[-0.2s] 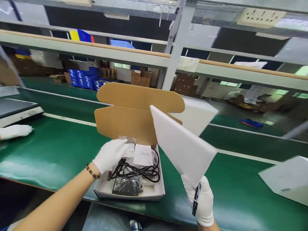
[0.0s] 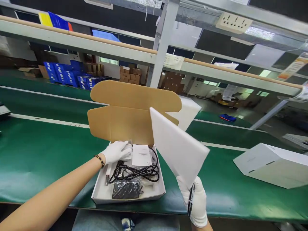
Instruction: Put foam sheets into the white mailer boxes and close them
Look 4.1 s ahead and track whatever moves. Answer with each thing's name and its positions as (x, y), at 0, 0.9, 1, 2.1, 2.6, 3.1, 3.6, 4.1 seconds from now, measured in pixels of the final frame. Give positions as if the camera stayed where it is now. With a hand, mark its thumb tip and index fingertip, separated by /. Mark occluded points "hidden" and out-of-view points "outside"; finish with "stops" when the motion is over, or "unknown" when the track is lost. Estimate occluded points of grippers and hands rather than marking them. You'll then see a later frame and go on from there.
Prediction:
white mailer box: (129, 173) (129, 165) (129, 164) (132, 165) (131, 172) (135, 159) (140, 136) (141, 149)
white foam sheet: (178, 146) (132, 163) (131, 164) (131, 162) hidden hidden hidden hidden
black marker pen: (191, 200) (152, 169) (150, 164) hidden (165, 165) (150, 174) (149, 154) (165, 164)
left hand: (128, 148)/(127, 142) (130, 163)/(128, 147) (131, 164)/(130, 148) unknown
right hand: (194, 173)/(180, 171) (141, 181)/(145, 156) (140, 173)/(146, 152) (167, 131)/(156, 129) (153, 171)/(157, 162) (143, 194)/(145, 168) (144, 161)/(145, 148) (160, 165)/(162, 163)

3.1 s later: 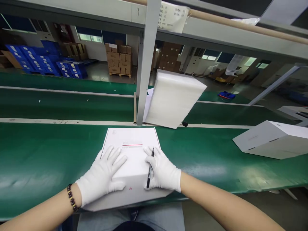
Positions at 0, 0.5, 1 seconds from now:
white mailer box: (130, 164) (133, 137) (134, 148)
black marker pen: (150, 168) (148, 146) (166, 155)
left hand: (123, 182)/(126, 157) (131, 152)/(132, 136) (107, 151)/(111, 144)
right hand: (145, 190)/(144, 163) (143, 154)/(143, 141) (161, 158)/(163, 155)

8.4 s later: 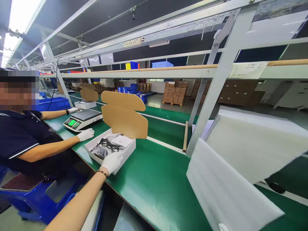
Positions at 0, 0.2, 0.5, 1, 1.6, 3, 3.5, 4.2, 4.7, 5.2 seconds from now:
white mailer box: (111, 149) (125, 159) (174, 191) (173, 189) (179, 192) (175, 187) (175, 193) (178, 181) (181, 160) (180, 170)
white foam sheet: hidden (201, 181) (208, 183) (173, 185) (179, 189) (175, 181) hidden hidden hidden hidden
black marker pen: hidden outside outside (203, 229) (192, 194) hidden (233, 204) (195, 204) (191, 184) (223, 214)
left hand: (121, 156)/(122, 155) (143, 172)/(144, 171) (165, 180)/(167, 173) (170, 185)/(165, 168) (179, 186)/(177, 162) unknown

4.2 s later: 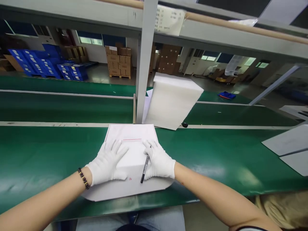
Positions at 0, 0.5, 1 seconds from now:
white mailer box: (130, 157) (130, 137) (129, 147)
black marker pen: (145, 168) (141, 153) (162, 163)
left hand: (125, 178)/(127, 149) (131, 152)/(136, 138) (101, 148)/(105, 149)
right hand: (143, 183)/(143, 156) (140, 156)/(140, 142) (156, 160)/(163, 160)

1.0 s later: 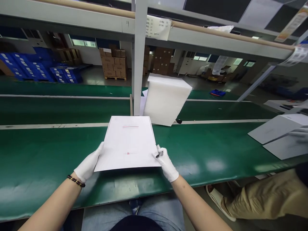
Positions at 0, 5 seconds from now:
white mailer box: (128, 142) (179, 137)
black marker pen: (159, 155) (161, 134)
left hand: (103, 143)/(106, 146) (122, 137)/(130, 141)
right hand: (153, 151)/(160, 152) (167, 128)/(160, 122)

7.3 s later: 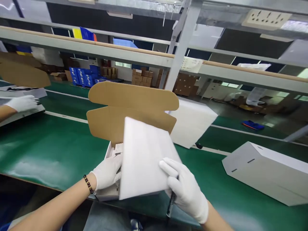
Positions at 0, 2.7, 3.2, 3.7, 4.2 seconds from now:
white mailer box: (118, 164) (142, 168) (143, 159) (138, 173) (146, 149)
white foam sheet: (147, 159) (142, 180) hidden hidden hidden
black marker pen: (171, 202) hidden (181, 167) (155, 183) (158, 164)
left hand: (128, 163)/(128, 157) (116, 186)/(120, 180) unknown
right hand: (167, 177)/(161, 182) (177, 137)/(169, 141) (164, 168)/(171, 161) (145, 190)/(150, 172) (154, 171)/(155, 157)

